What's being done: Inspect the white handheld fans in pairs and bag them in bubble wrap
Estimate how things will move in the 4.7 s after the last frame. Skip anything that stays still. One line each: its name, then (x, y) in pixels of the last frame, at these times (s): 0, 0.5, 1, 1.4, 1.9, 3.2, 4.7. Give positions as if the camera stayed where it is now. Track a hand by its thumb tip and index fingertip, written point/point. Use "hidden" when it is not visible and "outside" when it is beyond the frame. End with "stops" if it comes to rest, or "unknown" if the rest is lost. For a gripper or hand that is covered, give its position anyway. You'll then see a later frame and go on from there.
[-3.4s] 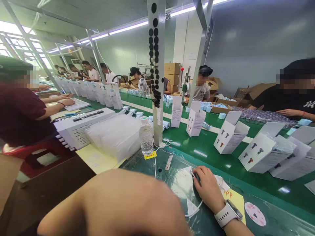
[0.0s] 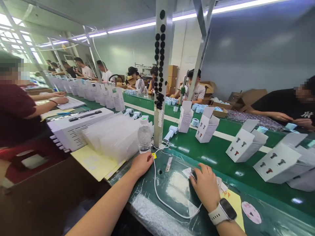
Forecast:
white charging cable: (170, 208) (169, 207) (153, 226) outside (153, 228) (174, 214) (166, 235)
white handheld fan: (171, 133) (171, 133) (171, 133) (171, 133) (171, 133) (203, 137) (188, 142)
white handheld fan: hidden (164, 126) (164, 126) (164, 126) (164, 126) (189, 132) (177, 147)
left hand: (151, 158)/(151, 162) (153, 160)/(151, 160) (147, 166)/(148, 166) (147, 175)/(149, 175) (163, 168)/(162, 165) (194, 141)/(185, 139) (167, 142)/(182, 153)
right hand: (194, 174)/(193, 173) (193, 174)/(187, 174) (184, 184)/(179, 183) (183, 186)/(179, 185) (182, 184)/(179, 184) (178, 177)/(178, 174) (187, 176)/(184, 187)

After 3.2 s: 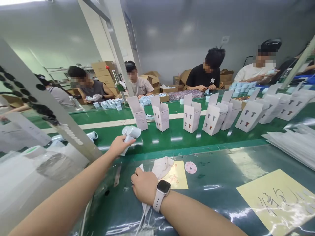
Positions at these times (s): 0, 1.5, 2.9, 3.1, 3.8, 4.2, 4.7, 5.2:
white charging cable: (139, 226) outside outside stops
white handheld fan: (132, 136) (125, 155) (132, 157) (152, 155) (153, 160) (154, 157) stops
white handheld fan: (125, 135) (85, 172) (86, 172) (104, 161) (100, 164) (106, 163) (110, 163) (110, 163)
left hand: (137, 141)/(129, 143) (78, 169)/(112, 167) (108, 173)/(125, 161) (113, 163)/(126, 157) (125, 174)/(130, 161) (128, 172)/(132, 159) (131, 166)/(130, 161) (132, 168)/(133, 160)
right hand: (133, 187)/(132, 183) (121, 189)/(126, 201) (139, 170)/(140, 160) (136, 173)/(142, 161) (136, 172)/(140, 164) (138, 169)/(143, 161) (141, 166)/(144, 164) (143, 164)/(145, 162)

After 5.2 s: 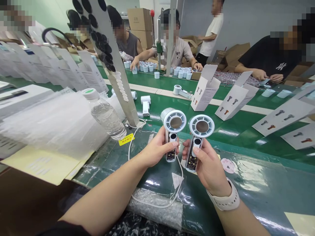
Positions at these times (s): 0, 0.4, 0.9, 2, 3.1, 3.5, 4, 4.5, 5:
white handheld fan: (197, 141) (197, 141) (196, 145) (203, 147) (203, 146) (208, 145) (208, 164) (225, 157) (243, 150)
white handheld fan: (172, 133) (174, 135) (173, 138) (174, 139) (180, 140) (184, 137) (175, 165) (141, 141) (144, 137)
left hand: (180, 143)/(176, 134) (182, 145)/(177, 135) (170, 136)/(173, 132) (172, 133)/(178, 143) (179, 140)/(176, 138) (180, 150)/(178, 136) (178, 156)/(189, 149) (159, 149)/(163, 135) (166, 141)/(164, 134)
right hand: (193, 144)/(191, 142) (192, 144)/(191, 142) (206, 138)/(190, 137) (209, 141)/(199, 145) (205, 140)/(199, 133) (192, 151)/(198, 136) (192, 164)/(198, 143) unknown

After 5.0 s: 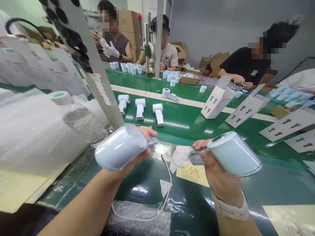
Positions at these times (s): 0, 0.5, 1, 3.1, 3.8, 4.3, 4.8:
white charging cable: (135, 220) (135, 220) (135, 220) (136, 220) (159, 180) (128, 232) (138, 229)
white handheld fan: (226, 155) (190, 144) (173, 151) (303, 176) hidden hidden hidden
white handheld fan: (127, 146) (151, 138) (153, 151) (289, 176) (281, 175) (273, 175) (273, 175)
white handheld fan: (158, 113) (158, 113) (158, 113) (158, 113) (152, 111) hidden (132, 134)
white handheld fan: (140, 108) (140, 108) (140, 108) (140, 108) (134, 112) hidden (116, 139)
left hand: (152, 149)/(150, 141) (158, 137)/(162, 136) (138, 128)/(160, 147) (163, 138)/(162, 132) (164, 144)/(162, 136) (151, 129)/(164, 137) (122, 125)/(148, 130)
right hand: (203, 153)/(203, 149) (182, 143)/(181, 141) (172, 158)/(170, 149) (305, 175)/(314, 160) (160, 117)/(164, 113) (156, 159)/(158, 150) (159, 165)/(157, 166)

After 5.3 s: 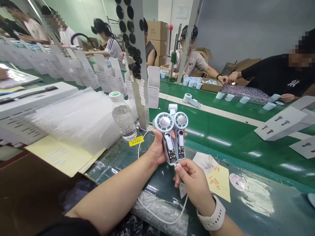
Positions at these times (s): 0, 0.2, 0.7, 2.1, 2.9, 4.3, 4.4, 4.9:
white charging cable: (157, 218) (158, 217) (157, 223) (160, 214) (161, 202) stops
white handheld fan: (181, 134) (182, 134) (177, 131) (183, 132) (233, 148) (234, 152) (232, 151) (230, 149)
white handheld fan: (167, 136) (169, 136) (165, 133) (175, 132) (201, 139) (205, 142) (206, 142) (203, 141)
left hand: (156, 130)/(174, 139) (155, 129)/(173, 139) (153, 127)/(171, 137) (160, 124)/(174, 131) (187, 152)/(187, 137) (190, 147)/(187, 139) (191, 147)/(187, 141) (190, 147)/(186, 141)
right hand: (173, 165)/(176, 172) (172, 166)/(176, 174) (175, 164)/(176, 174) (190, 155)/(185, 165) (203, 155)/(204, 151) (206, 154)/(202, 148) stops

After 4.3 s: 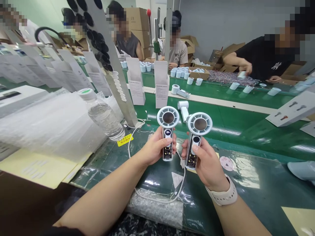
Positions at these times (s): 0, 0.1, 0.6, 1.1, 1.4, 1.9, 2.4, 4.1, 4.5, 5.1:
white handheld fan: (196, 140) (195, 139) (197, 138) (194, 141) (194, 140) (200, 145) (199, 144) (202, 150) (208, 147) (217, 142)
white handheld fan: (168, 132) (169, 132) (169, 132) (171, 138) (172, 136) (169, 138) (170, 137) (175, 154) (145, 134) (140, 133)
left hand: (175, 139)/(173, 131) (176, 139)/(174, 133) (176, 139)/(173, 134) (171, 134)/(170, 133) (172, 134)/(169, 132) (171, 133)/(177, 139) (167, 133)/(175, 137) (178, 154)/(181, 147) (159, 141)/(161, 137) (161, 142)/(158, 136)
right hand: (192, 143)/(189, 138) (191, 142)/(189, 138) (193, 143)/(190, 138) (202, 133)/(185, 136) (201, 135)/(190, 133) (205, 137)/(195, 144) (204, 139)/(199, 139) (187, 159)/(196, 139) unknown

